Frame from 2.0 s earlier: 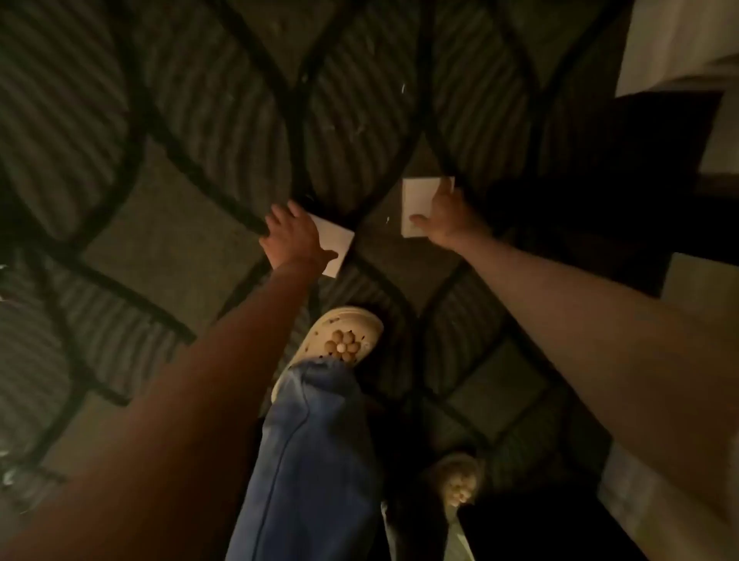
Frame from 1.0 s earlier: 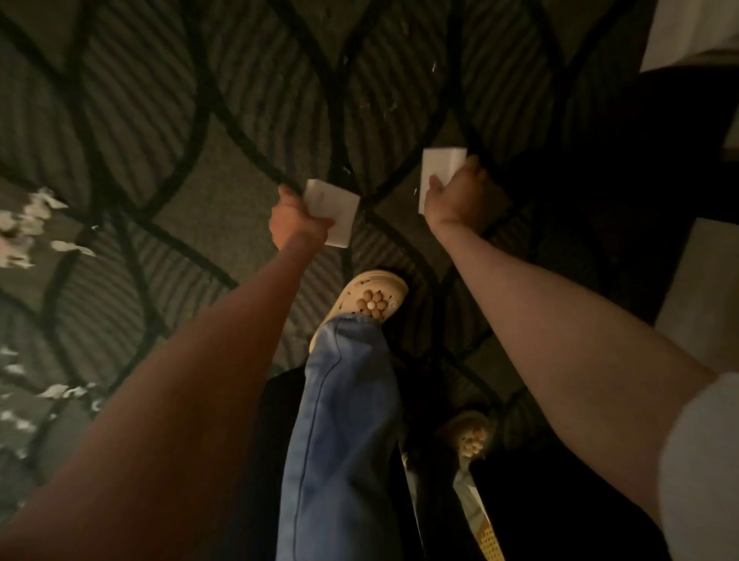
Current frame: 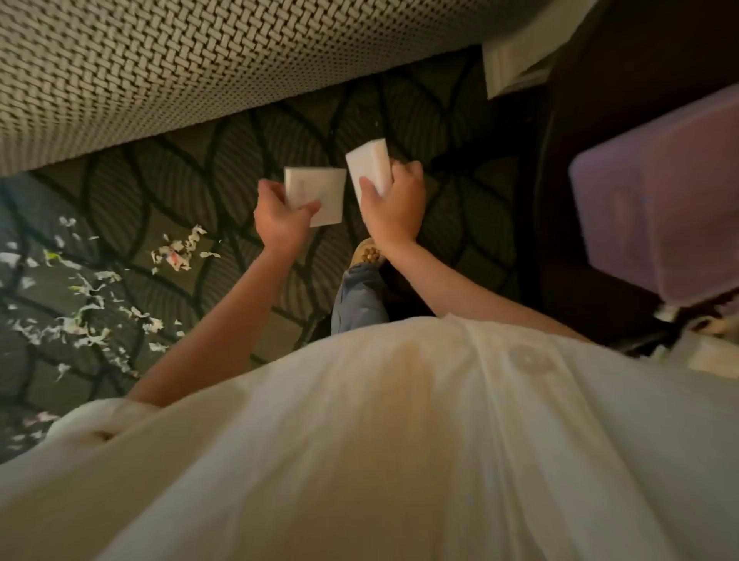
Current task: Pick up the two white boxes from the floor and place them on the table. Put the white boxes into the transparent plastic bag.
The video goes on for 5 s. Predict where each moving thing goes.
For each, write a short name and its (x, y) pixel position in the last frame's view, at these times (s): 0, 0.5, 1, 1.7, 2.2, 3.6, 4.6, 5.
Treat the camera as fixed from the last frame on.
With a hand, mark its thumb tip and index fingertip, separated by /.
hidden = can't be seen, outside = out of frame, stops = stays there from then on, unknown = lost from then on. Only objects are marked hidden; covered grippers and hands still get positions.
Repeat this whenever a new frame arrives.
white square box: (315, 194) (510, 136) outside outside outside outside (728, 531) (724, 529)
white square box: (369, 170) (676, 145) outside outside outside outside (713, 540) (674, 532)
left hand: (315, 200)/(287, 188) (498, 143)/(459, 102) outside outside outside outside outside outside
right hand: (364, 178)/(379, 174) (676, 133)/(699, 122) outside outside outside outside outside outside

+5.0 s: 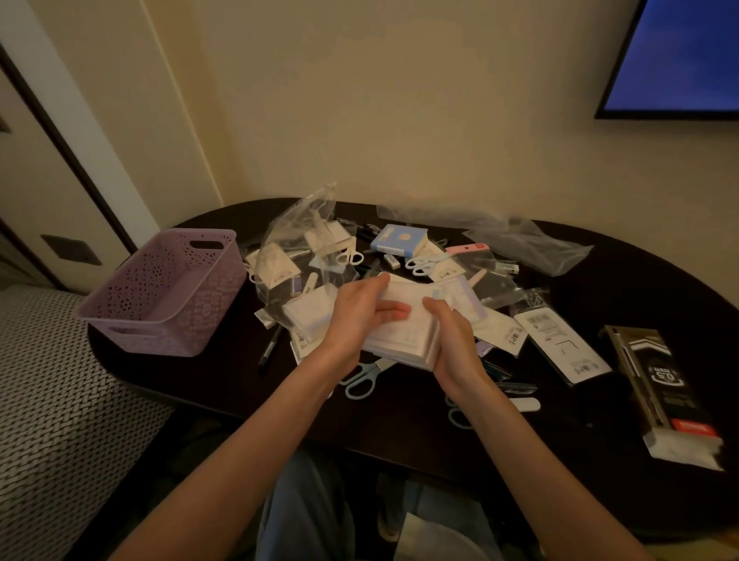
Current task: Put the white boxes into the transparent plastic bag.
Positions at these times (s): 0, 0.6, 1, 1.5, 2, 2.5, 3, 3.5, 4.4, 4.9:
white square box: (402, 315) (402, 305) (376, 307) (381, 312) (390, 313) (378, 317) (348, 316) (335, 318) (286, 303) (282, 305)
white square box: (406, 353) (398, 341) (379, 350) (384, 350) (388, 348) (374, 353) (350, 347) (332, 353) (281, 333) (277, 334)
transparent plastic bag: (298, 237) (298, 237) (301, 235) (331, 250) (336, 265) (343, 282) (335, 306) (327, 316) (313, 301) (321, 297)
left hand: (390, 275)/(399, 285) (279, 282)/(235, 254) (265, 263)/(261, 265) (326, 272)/(312, 283) (339, 292)/(326, 308) (348, 312)/(338, 326) (317, 276)/(308, 281) (252, 268)/(262, 286) (244, 287)/(259, 298) (247, 297)/(260, 303)
right hand: (421, 300)/(420, 297) (406, 289)/(413, 280) (379, 283)/(379, 275) (386, 292)/(382, 293) (403, 302)/(399, 301) (381, 309)/(382, 305) (361, 312)/(365, 311) (348, 313)/(357, 314) (309, 306)/(307, 304) (319, 308)/(311, 300)

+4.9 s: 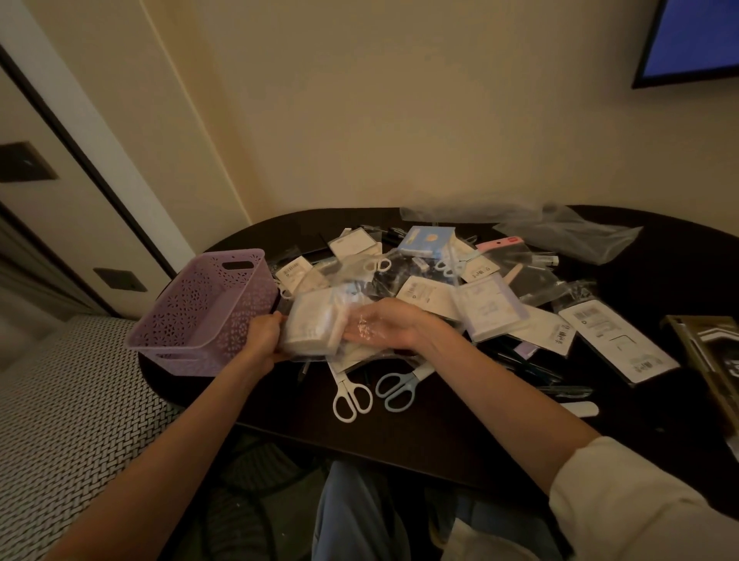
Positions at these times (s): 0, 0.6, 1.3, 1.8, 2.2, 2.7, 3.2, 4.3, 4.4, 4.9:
white square box: (314, 319) (318, 326) (297, 345) (297, 345) (297, 345) hidden hidden hidden hidden hidden
transparent plastic bag: (352, 307) (366, 326) (373, 333) (380, 328) (378, 325) (365, 335) (369, 328) (352, 307) (355, 307) (383, 312)
white box with lilac edge: (488, 307) (488, 307) (483, 310) (537, 271) (460, 303) (361, 320) (339, 322) (321, 319) (324, 325) (308, 325)
left hand: (280, 314)/(292, 318) (275, 310)/(274, 320) (399, 300)/(358, 270) (374, 311)/(361, 323) (376, 303)/(358, 323) (331, 304)/(326, 324) (327, 306)/(319, 327) (311, 282)/(311, 305) (318, 278)/(319, 300) (380, 276)/(375, 298)
right hand: (351, 320)/(342, 313) (446, 268)/(433, 264) (454, 322)/(487, 285) (515, 256)/(527, 246) (458, 275)/(447, 273) (374, 310)/(372, 295) (341, 323)/(348, 308) (331, 322)/(330, 306) (345, 311)/(339, 298) (505, 276)/(496, 267)

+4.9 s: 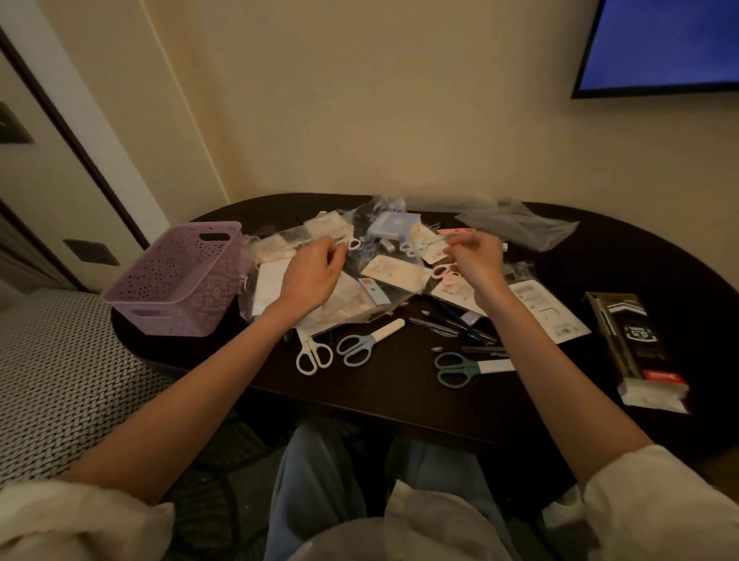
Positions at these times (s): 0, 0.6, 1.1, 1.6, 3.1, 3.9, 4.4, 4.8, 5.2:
transparent plastic bag: (344, 275) (339, 262) (333, 256) (332, 256) (329, 269) (327, 270) (325, 266) (323, 260) (316, 254)
white box with lilac edge: (275, 286) (275, 286) (275, 286) (275, 286) (275, 286) (275, 286) (285, 299) (283, 290) (284, 288)
blue and white box: (394, 226) (394, 226) (384, 219) (394, 192) (346, 273) (341, 282) (333, 269) (329, 261) (328, 252)
left hand: (343, 243)/(338, 262) (342, 233)/(335, 254) (346, 232)/(339, 252) (343, 232)/(338, 252) (325, 250)/(328, 263) (333, 248)/(335, 259) (315, 228)/(323, 239) (302, 212)/(314, 222) (294, 201)/(304, 211)
right hand: (453, 250)/(446, 243) (420, 240)/(421, 218) (390, 241)/(387, 213) (399, 209)/(404, 190) (355, 264)/(365, 254) (349, 272)/(348, 273) (404, 232)/(386, 236) (380, 280)/(372, 282) (316, 314)/(350, 263)

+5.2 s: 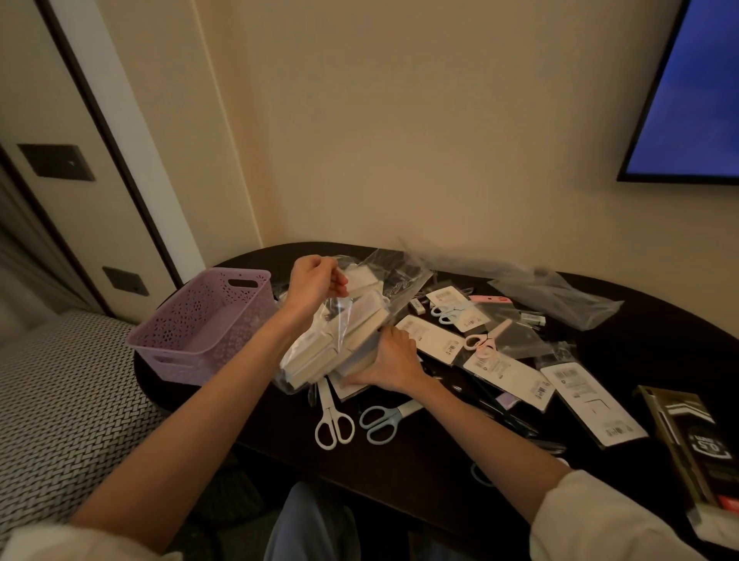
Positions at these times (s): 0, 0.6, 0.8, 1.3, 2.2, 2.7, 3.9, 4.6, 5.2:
transparent plastic bag: (350, 318) (353, 319) (354, 321) (362, 337) (375, 339) (374, 344) (381, 341) (376, 340) (363, 347)
white box with lilac edge: (312, 349) (314, 346) (317, 350) (326, 360) (326, 353) stops
blue and white box: (363, 318) (368, 318) (370, 321) (378, 339) (388, 354) (388, 354) hidden hidden hidden
white box with pale blue edge: (359, 359) (372, 350) (395, 341) (438, 358) (501, 301) (456, 310) (405, 336) (384, 350) (384, 350)
left hand: (333, 264)/(342, 274) (339, 262)/(348, 268) (343, 264)/(353, 271) (368, 280)/(378, 291) (400, 302)/(402, 322) (406, 300)/(402, 323) (411, 300)/(405, 317) (398, 280)/(396, 302) (353, 261)/(343, 254)
right hand: (342, 379)/(380, 325) (356, 370)/(380, 321) (387, 367)/(410, 328) (421, 367)/(462, 342) (513, 312)/(548, 298) (477, 310)/(478, 305) (420, 332)/(419, 325) (439, 297)/(432, 296) (392, 265)/(394, 253)

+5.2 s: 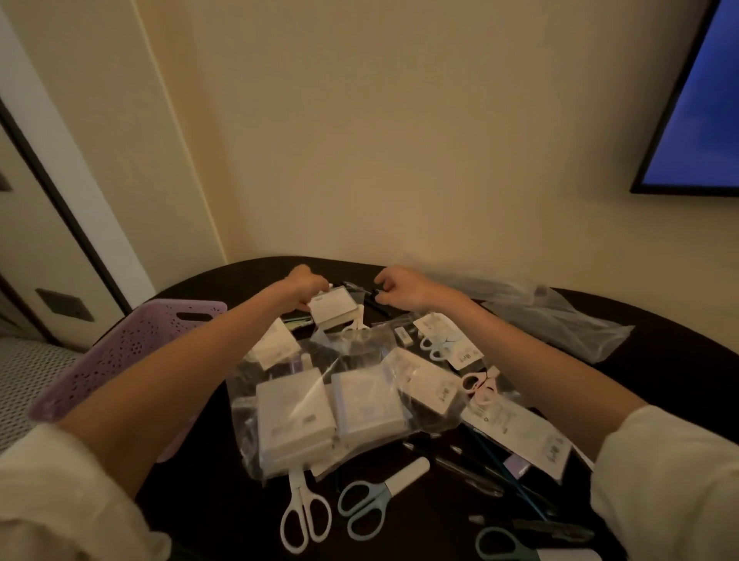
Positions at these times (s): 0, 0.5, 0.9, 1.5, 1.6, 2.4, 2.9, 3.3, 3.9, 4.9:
transparent plastic bag: (344, 399) (344, 399) (344, 399) (344, 399) (344, 399) (344, 399) (345, 389) (340, 391) (340, 394) (359, 392)
small white box with dark edge: (333, 307) (332, 305) (338, 301) (376, 284) (388, 279) (431, 361) (391, 369) (370, 380) (362, 391) (362, 391)
left hand: (328, 288)/(316, 279) (318, 304)/(307, 298) (324, 299)/(317, 301) (367, 272)/(367, 283) (383, 267)/(380, 279) (324, 333)/(324, 324) (298, 341)/(301, 342) (294, 342)/(300, 351) (295, 346)/(302, 354) (383, 327)/(369, 338)
right hand: (375, 294)/(376, 277) (352, 313)/(348, 303) (366, 304)/(352, 301) (377, 304)/(387, 296) (393, 291)/(401, 276) (441, 361)/(440, 355) (406, 369)/(400, 363) (391, 378)/(392, 364) (391, 389)/(391, 384) (454, 394)/(463, 397)

